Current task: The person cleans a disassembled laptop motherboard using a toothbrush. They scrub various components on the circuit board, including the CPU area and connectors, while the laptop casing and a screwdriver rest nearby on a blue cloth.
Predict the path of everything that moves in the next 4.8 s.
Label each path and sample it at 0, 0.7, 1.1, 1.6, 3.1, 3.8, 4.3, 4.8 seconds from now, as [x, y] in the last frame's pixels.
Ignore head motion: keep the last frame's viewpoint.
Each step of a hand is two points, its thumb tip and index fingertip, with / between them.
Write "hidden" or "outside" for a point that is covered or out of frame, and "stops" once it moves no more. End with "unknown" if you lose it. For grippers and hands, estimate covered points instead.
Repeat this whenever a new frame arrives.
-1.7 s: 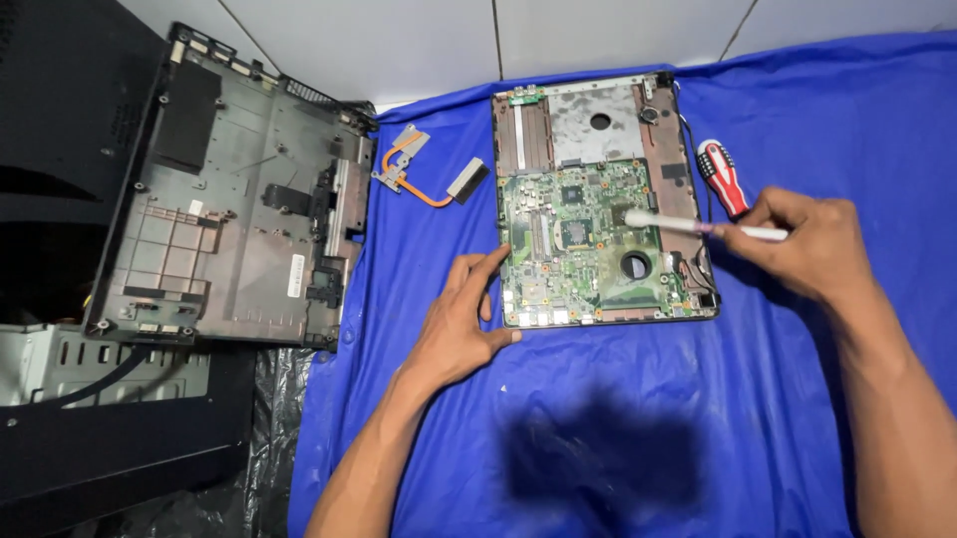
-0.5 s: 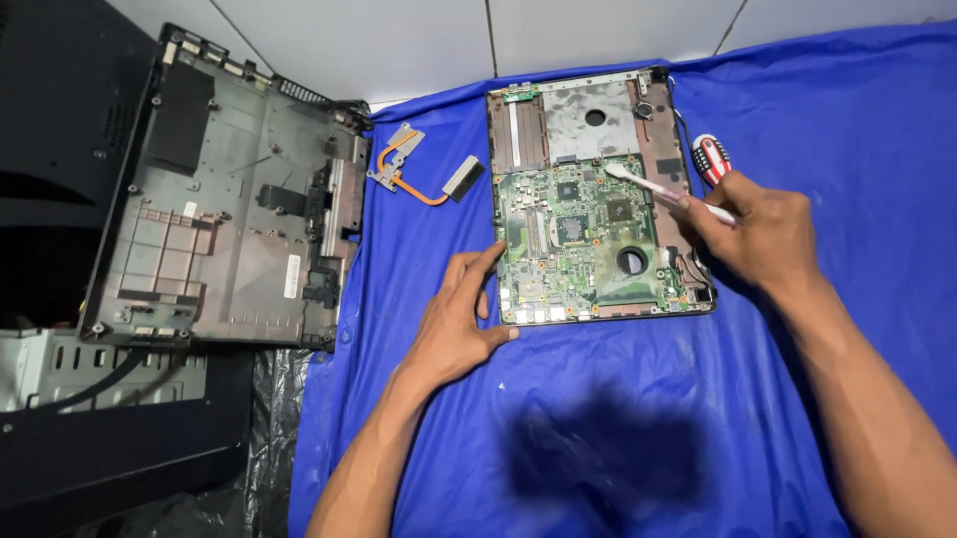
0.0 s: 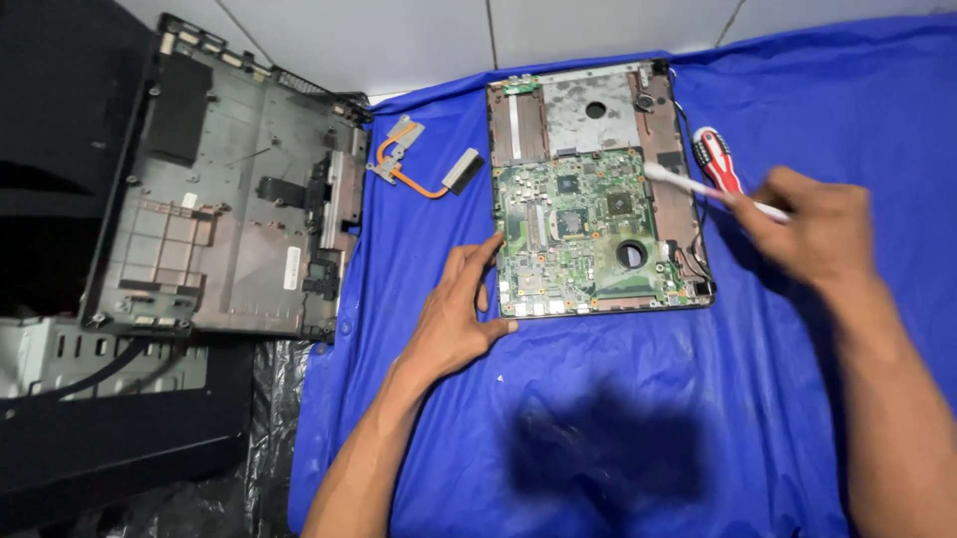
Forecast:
white and pink toothbrush: [715, 194] [699, 192] [674, 213] [679, 207] [630, 246] [621, 258] [569, 288] [571, 286]
right hand: [728, 198]/[756, 206] [738, 199]/[732, 185] [705, 196]/[719, 202] [716, 189]/[730, 191] [654, 228]/[667, 230] [650, 240]/[665, 238] [595, 287]/[598, 274] [592, 284]/[598, 272]

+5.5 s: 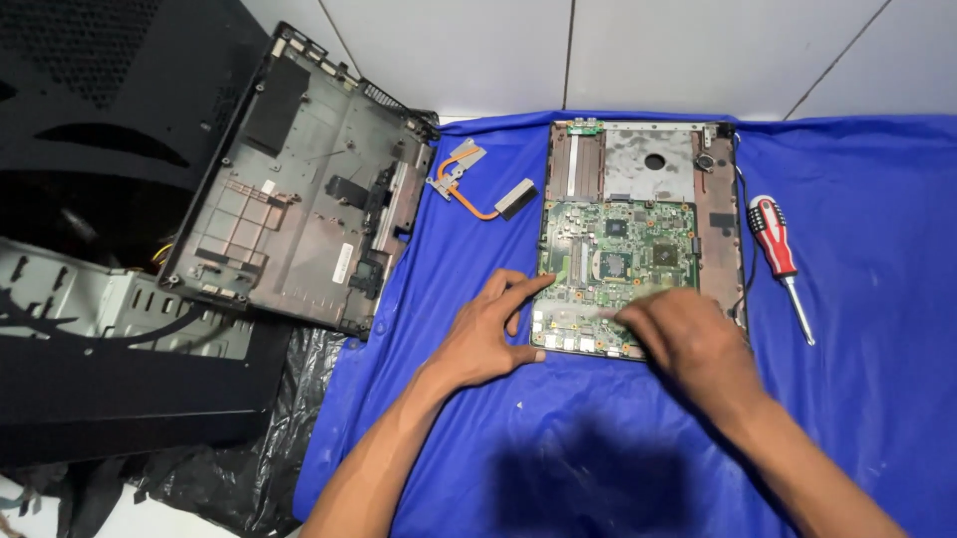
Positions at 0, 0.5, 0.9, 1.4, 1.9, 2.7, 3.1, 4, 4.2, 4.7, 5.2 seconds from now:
white and pink toothbrush: [601, 312] [610, 308] [622, 303] [652, 314] [674, 318] [635, 323] [614, 330] [691, 325] [680, 325] [776, 327] [771, 315]
right hand: [615, 312]/[630, 316] [635, 318]/[632, 287] [646, 313]/[646, 303] [688, 312]/[681, 310] [717, 290]/[726, 305] [656, 304]/[677, 315] [641, 316]/[661, 333] [726, 288]/[742, 309] [712, 289]/[736, 313] [819, 286]/[841, 309] [809, 273]/[830, 296]

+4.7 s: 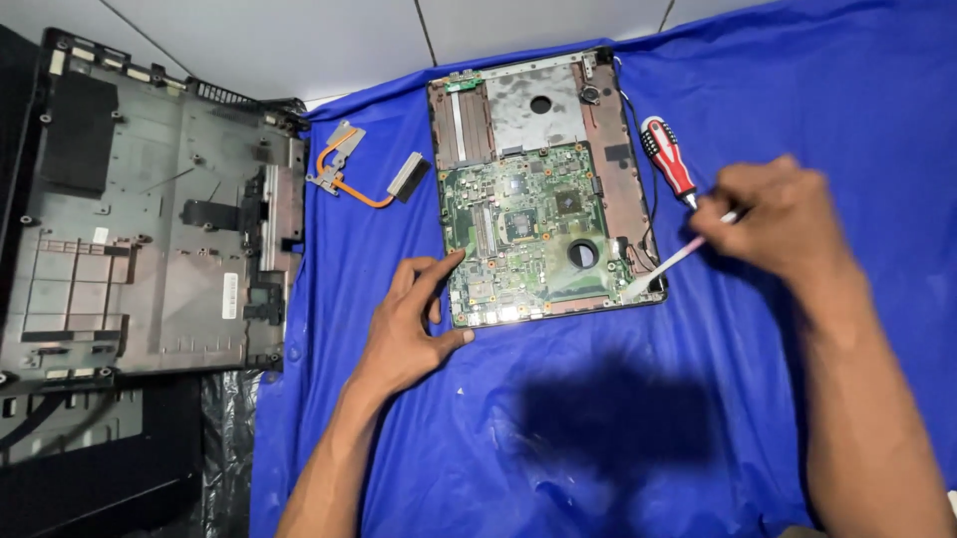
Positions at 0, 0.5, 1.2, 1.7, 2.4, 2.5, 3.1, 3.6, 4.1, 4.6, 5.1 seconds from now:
white and pink toothbrush: [682, 253] [677, 241] [656, 215] [642, 207] [650, 190] [645, 191] [630, 188] [603, 174] [584, 189] [554, 230] [524, 270]
left hand: [470, 337]/[460, 254] [470, 337]/[462, 252] [470, 339]/[459, 253] [469, 339]/[460, 253] [467, 339]/[458, 255] [468, 338]/[459, 254] [469, 338]/[459, 253] [467, 338]/[458, 254] [466, 338]/[457, 254] [468, 337]/[455, 255] [442, 281]/[424, 229]
right hand: [713, 203]/[735, 222] [704, 191]/[726, 209] [694, 172]/[720, 198] [669, 174]/[703, 200] [690, 160]/[717, 188] [684, 162]/[712, 196] [650, 171]/[680, 184] [610, 185]/[627, 174] [602, 209]/[605, 202] [579, 245]/[581, 248] [556, 286]/[539, 276]

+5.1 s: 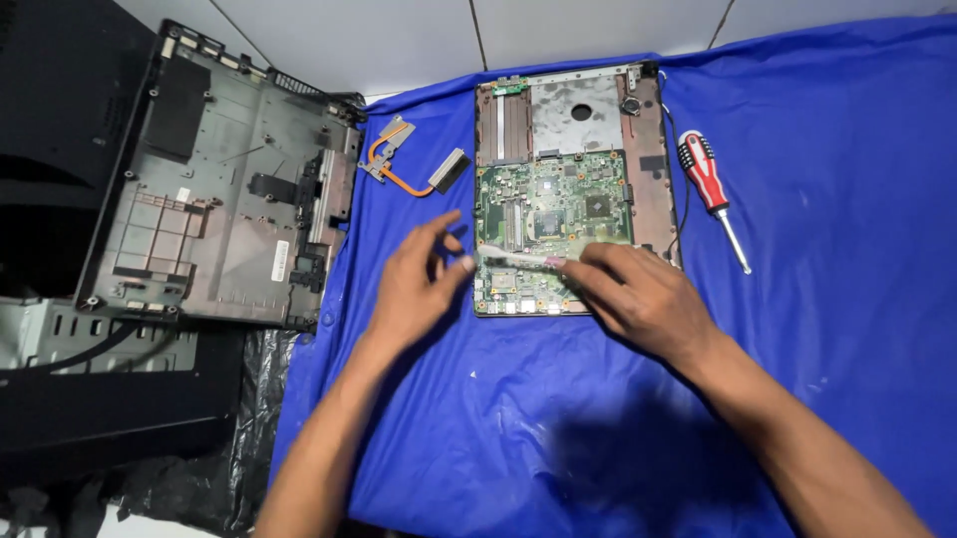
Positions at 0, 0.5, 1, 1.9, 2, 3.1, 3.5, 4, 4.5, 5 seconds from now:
white and pink toothbrush: [544, 260] [578, 245] [584, 237] [552, 258] [564, 254] [562, 256] [570, 251] [561, 245] [573, 241] [579, 240]
heatsink with copper pipe: [405, 184] [415, 170] [474, 243] stops
left hand: [470, 267]/[458, 217] [449, 197]/[428, 180] [513, 255]/[492, 198] [524, 266]/[505, 201] [525, 269]/[505, 202] [531, 274]/[507, 208] [530, 273]/[506, 204] [524, 272]/[501, 209] [531, 270]/[508, 203] [530, 273]/[509, 208]
right hand: [573, 278]/[558, 268] [601, 252]/[599, 239] [614, 239]/[603, 232] [572, 259]/[576, 253] [584, 249]/[588, 245] [581, 256]/[587, 253] [600, 248]/[608, 247] [584, 252]/[588, 248] [600, 244]/[602, 238] [609, 239]/[612, 235]

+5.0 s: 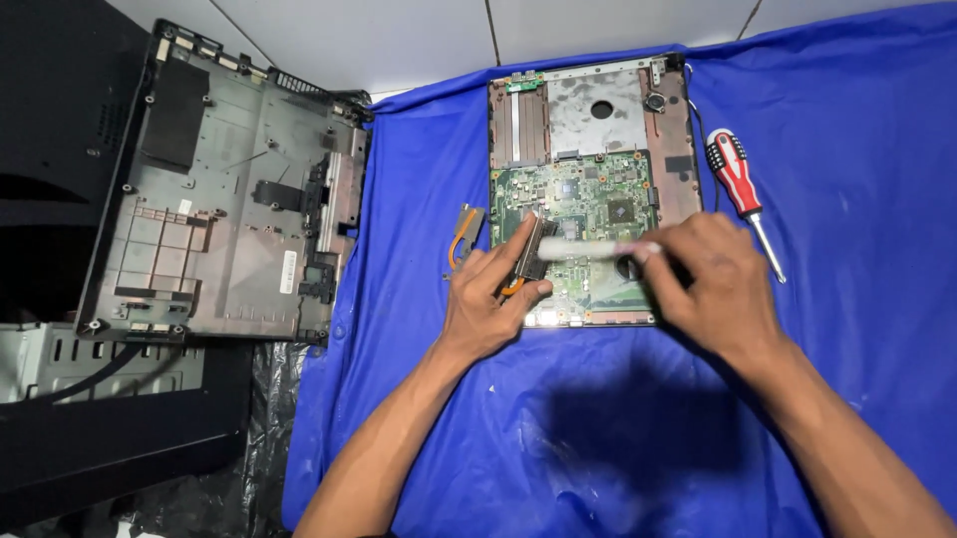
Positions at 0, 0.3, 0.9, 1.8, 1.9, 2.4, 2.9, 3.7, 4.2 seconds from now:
white and pink toothbrush: [606, 248] [604, 238] [603, 253] [598, 268] [606, 248] [597, 270] [625, 228] [603, 230] [607, 228]
right hand: [638, 248]/[641, 244] [635, 245]/[636, 242] [631, 258]/[632, 254] [623, 266]/[628, 260] [639, 252]/[639, 245] [623, 267]/[628, 263] [665, 240]/[664, 230] [640, 240]/[639, 229] [644, 240]/[646, 229]

